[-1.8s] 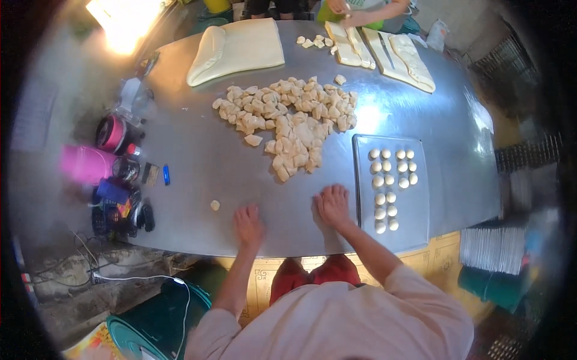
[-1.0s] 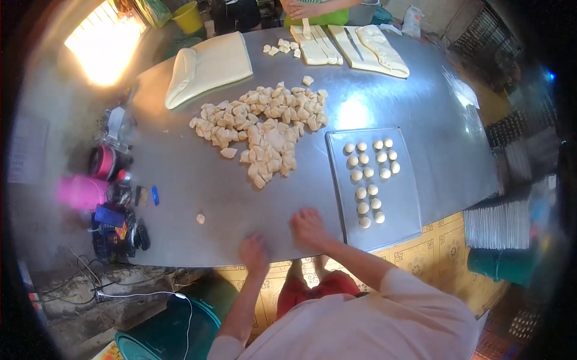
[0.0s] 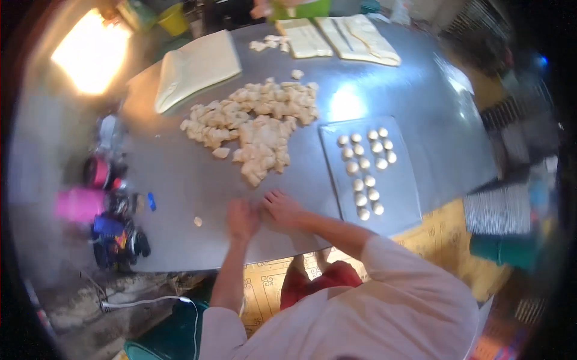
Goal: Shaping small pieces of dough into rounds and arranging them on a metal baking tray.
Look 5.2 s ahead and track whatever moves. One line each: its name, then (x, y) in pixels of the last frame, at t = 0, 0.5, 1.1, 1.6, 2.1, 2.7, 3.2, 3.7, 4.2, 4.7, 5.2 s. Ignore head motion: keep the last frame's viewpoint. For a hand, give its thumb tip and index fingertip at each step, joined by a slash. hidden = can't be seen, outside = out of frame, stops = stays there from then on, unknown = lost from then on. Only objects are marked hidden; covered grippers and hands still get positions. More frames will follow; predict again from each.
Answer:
small dough ball: hidden (323, 189) hidden hidden hidden (386, 176) stops
small dough ball: hidden (365, 200) hidden hidden hidden (390, 178) (399, 177) stops
left hand: (254, 219)/(247, 211) (319, 197)/(315, 189) (368, 144)/(362, 139) (369, 149)/(362, 141) (374, 169)/(369, 160) (378, 189)/(376, 180) (277, 151)/(269, 149) (250, 209)/(251, 207) (225, 232)/(222, 233) (280, 212)/(277, 216) (228, 238)/(223, 236)
right hand: (275, 216)/(273, 208) (353, 201)/(352, 188) (379, 146)/(380, 136) (377, 149)/(374, 142) (383, 164)/(380, 155) (386, 186)/(383, 177) (401, 186)/(402, 176) (304, 192)/(304, 182) (304, 196)/(306, 196) (286, 213)/(276, 220) (308, 209)/(309, 208)

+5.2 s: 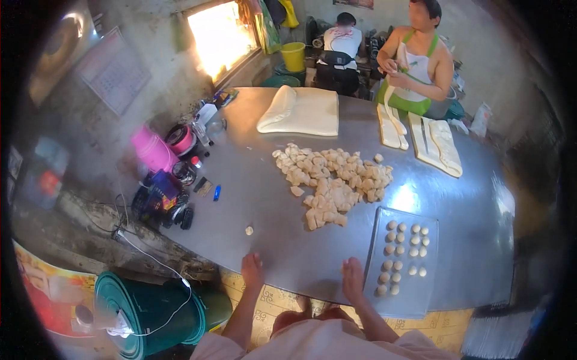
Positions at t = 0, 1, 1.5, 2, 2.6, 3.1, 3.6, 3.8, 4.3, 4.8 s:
small dough ball: hidden hidden hidden hidden (282, 247) (397, 281) (411, 282) stops
left hand: (263, 258)/(259, 254) (283, 257)/(282, 252) (291, 259)/(290, 255) (295, 261)/(294, 256) (290, 243)/(286, 236) (390, 286)/(393, 277) (401, 284)/(400, 275) (371, 266)/(370, 258) (358, 263)/(353, 258) (284, 269)/(279, 264)
right hand: (340, 267)/(341, 267) (324, 270)/(326, 266) (322, 270)/(322, 264) (319, 271)/(318, 266) (319, 272)/(322, 268) (405, 291)/(412, 283) (413, 272)/(416, 267) (418, 272)/(420, 267) (389, 276)/(391, 271) (348, 236)/(352, 238)

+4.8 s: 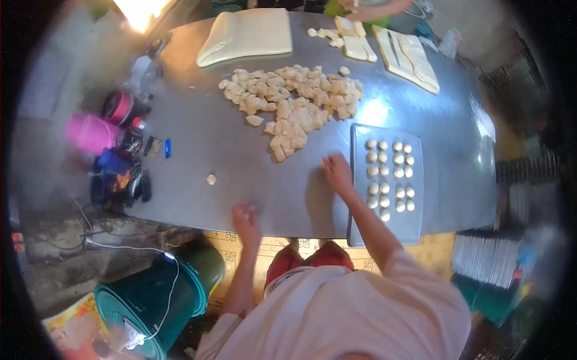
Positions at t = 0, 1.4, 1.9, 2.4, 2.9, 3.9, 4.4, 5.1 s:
small dough ball: (400, 206) (400, 206) (400, 206) (400, 206) (400, 206) (391, 200) stops
small dough ball: hidden hidden hidden (273, 186) (393, 216) (389, 218) stops
small dough ball: hidden hidden hidden (330, 210) (398, 213) stops
left hand: (260, 211)/(253, 208) (259, 203)/(257, 196) (268, 203)/(266, 195) (279, 194)/(277, 185) (394, 222)/(395, 214) (391, 207)/(388, 198) (389, 225)/(388, 215) (332, 217)/(327, 214)
right hand: (323, 161)/(328, 162) (308, 202)/(305, 197) (301, 211)/(300, 206) (324, 217)/(325, 212) (397, 218)/(401, 211) (393, 205)/(395, 196) (395, 219)/(395, 210) (402, 162)/(402, 157)

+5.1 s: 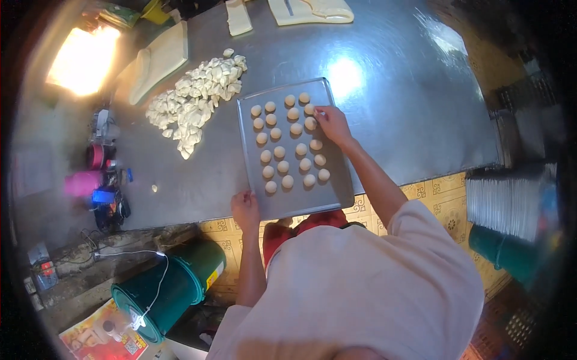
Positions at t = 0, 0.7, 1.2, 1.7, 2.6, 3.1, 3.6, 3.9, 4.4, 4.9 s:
metal baking tray: (295, 147) (295, 146) (368, 145) (471, 147) (471, 147) (460, 126) stops
small dough ball: hidden hidden hidden hidden hidden hidden hidden hidden (189, 155) (182, 201)
left hand: (251, 194)/(248, 192) (243, 188)/(244, 191) (307, 169)/(305, 175) (410, 163)/(414, 151) (266, 178)/(266, 170) (217, 223)/(214, 216) (294, 178)/(283, 159) (242, 177)/(230, 165) (191, 154)/(189, 156) (182, 193)/(177, 194)
right hand: (316, 114)/(319, 108) (347, 172)/(349, 173) (407, 173)/(410, 173) (379, 156)/(381, 142) (240, 130)/(242, 118) (433, 139)/(434, 138) (293, 161)/(286, 151) (256, 180)/(245, 182) (227, 184)/(228, 165) (181, 148)/(180, 141)

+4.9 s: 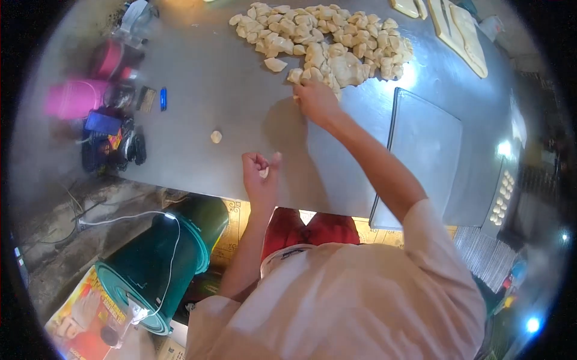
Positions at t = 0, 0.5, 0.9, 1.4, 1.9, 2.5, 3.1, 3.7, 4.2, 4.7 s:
metal baking tray: (422, 160) (422, 160) (422, 160) (422, 160) (422, 160) (422, 160) (422, 160) (422, 160) (407, 163) (407, 163)
small dough ball: (263, 171) hidden hidden hidden hidden hidden hidden (328, 143) (357, 150) (407, 113)
small dough ball: (299, 90) (344, 137) hidden hidden hidden hidden hidden (426, 158) (450, 170) (412, 117)
left hand: (268, 160)/(257, 157) (330, 140)/(325, 119) (251, 151)/(239, 139) (260, 153)/(255, 142) (262, 149)/(260, 142) (267, 147)/(267, 144) (278, 162)/(272, 152) (327, 151)/(321, 136) (357, 151)/(347, 141) (401, 120)/(405, 107)
right hand: (296, 98)/(297, 86) (348, 140)/(347, 135) (341, 155)/(344, 152) (317, 155)/(319, 146) (313, 159)/(313, 150) (326, 157)/(329, 149) (316, 168)/(317, 162) (421, 162)/(424, 154) (447, 167)/(444, 164) (406, 122)/(410, 111)

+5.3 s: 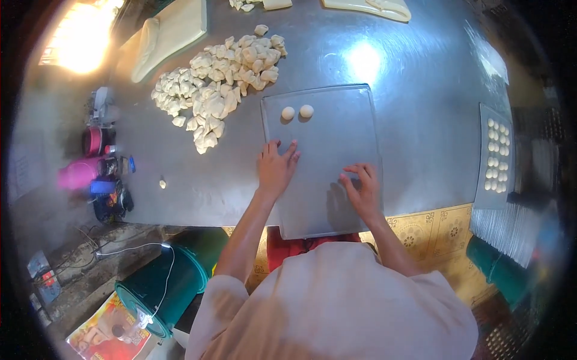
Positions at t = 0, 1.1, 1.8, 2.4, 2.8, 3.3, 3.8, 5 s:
left hand: (295, 153)/(293, 142) (300, 158)/(286, 136) (300, 149)/(293, 137) (300, 150)/(294, 138) (280, 160)/(277, 151) (202, 226)/(213, 218) (292, 120)/(282, 107) (222, 176)/(209, 167)
right hand: (344, 176)/(348, 171) (329, 231)/(317, 213) (323, 235)/(318, 217) (324, 235)/(318, 217) (323, 235)/(318, 218) (326, 213)/(326, 200) (306, 117)/(308, 103) (239, 218)/(228, 200)

